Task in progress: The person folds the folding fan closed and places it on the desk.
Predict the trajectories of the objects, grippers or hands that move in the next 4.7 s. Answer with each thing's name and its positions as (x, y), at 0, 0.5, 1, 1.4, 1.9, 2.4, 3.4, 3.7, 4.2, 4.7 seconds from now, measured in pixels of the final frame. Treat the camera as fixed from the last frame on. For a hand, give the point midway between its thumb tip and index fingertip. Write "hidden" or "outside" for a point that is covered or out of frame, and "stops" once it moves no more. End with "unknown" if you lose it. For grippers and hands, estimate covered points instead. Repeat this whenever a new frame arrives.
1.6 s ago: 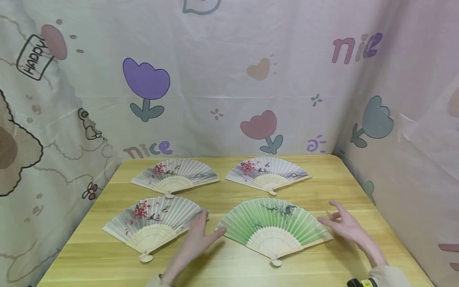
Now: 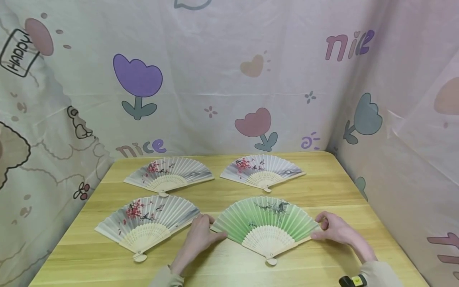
green folding fan: (268, 224) (268, 229) (266, 214) (263, 199) (252, 181) (240, 177) (236, 181) (236, 183) (235, 189) (236, 196)
left hand: (217, 234) (215, 232) (212, 219) (205, 212) (207, 203) (214, 202) (214, 205) (215, 207) (221, 205) (226, 208)
right hand: (312, 231) (311, 230) (308, 220) (294, 215) (271, 202) (261, 200) (249, 204) (246, 204) (241, 208) (233, 213)

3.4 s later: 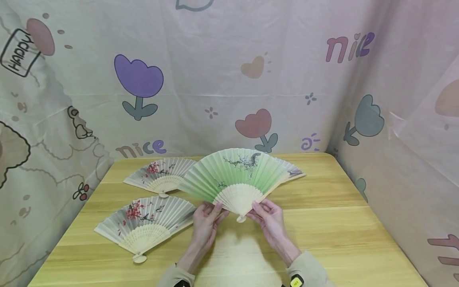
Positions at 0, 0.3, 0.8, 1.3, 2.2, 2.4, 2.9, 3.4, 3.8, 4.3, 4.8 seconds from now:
green folding fan: (237, 182) (236, 184) (235, 190) (237, 197) (237, 203) (237, 204) (238, 205) stops
left hand: (215, 206) (215, 207) (221, 206) (227, 208) (234, 214) stops
right hand: (249, 205) (247, 205) (242, 209) (234, 214) (231, 217) (231, 219) (231, 220) (232, 220) (231, 222) (232, 223) (232, 226)

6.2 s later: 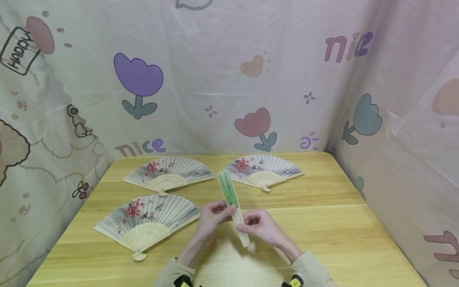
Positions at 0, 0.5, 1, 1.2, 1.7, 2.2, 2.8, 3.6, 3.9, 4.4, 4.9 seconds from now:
green folding fan: (234, 207) (252, 199) (282, 199) (295, 199) (309, 205) (311, 205) (312, 205) (313, 202) stops
left hand: (231, 209) (225, 206) (221, 210) (220, 212) (219, 214) (218, 214) (217, 213) (216, 209) (218, 201) (231, 189) (234, 182)
right hand: (234, 231) (252, 218) (283, 215) (293, 214) (307, 218) (312, 213) (313, 212) (286, 189) (278, 186) (273, 183) (269, 181)

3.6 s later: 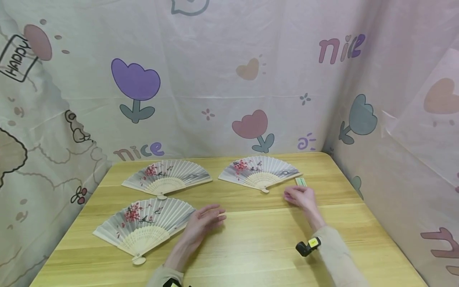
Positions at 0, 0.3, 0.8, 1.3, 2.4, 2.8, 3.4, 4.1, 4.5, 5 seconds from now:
gray folding fan with red blossoms: (260, 172) (260, 172) (260, 172) (260, 169) (247, 162) (241, 162) (231, 165) (231, 164) (231, 169) (231, 177)
left hand: (214, 211) (216, 203) (230, 191) (232, 184) (225, 182) (217, 183) (213, 187) (217, 189) (219, 190) (224, 195)
right hand: (284, 190) (276, 187) (271, 184) (268, 182) (258, 180) (254, 182) (246, 185) (245, 186) (241, 187) (235, 191)

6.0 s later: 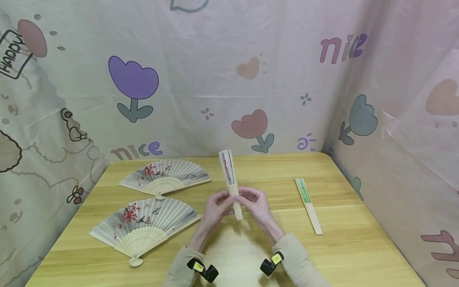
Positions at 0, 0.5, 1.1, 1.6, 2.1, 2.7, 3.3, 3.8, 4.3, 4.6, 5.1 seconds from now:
gray folding fan with red blossoms: (232, 184) (234, 186) (233, 186) (228, 192) (227, 193) (229, 194) (231, 194) (257, 194) (283, 204) (289, 205) (291, 203)
left hand: (230, 198) (233, 199) (231, 196) (222, 189) (223, 190) (225, 191) (225, 192) (224, 193) (222, 196) (221, 198) (219, 200)
right hand: (231, 196) (234, 197) (233, 199) (228, 204) (229, 205) (227, 207) (232, 211) (256, 209) (283, 215) (289, 216) (289, 214)

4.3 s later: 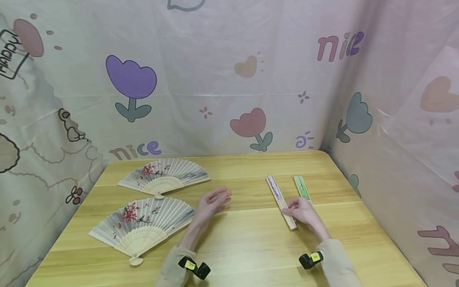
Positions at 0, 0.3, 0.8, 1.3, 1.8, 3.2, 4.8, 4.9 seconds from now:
gray folding fan with red blossoms: (281, 202) (287, 203) (290, 201) (291, 200) (293, 199) (296, 196) stops
left hand: (221, 195) (220, 197) (218, 198) (218, 198) (218, 198) (164, 193) (78, 234) (79, 233)
right hand: (282, 213) (288, 214) (288, 212) (289, 209) (290, 206) (269, 196) (211, 220) (201, 222)

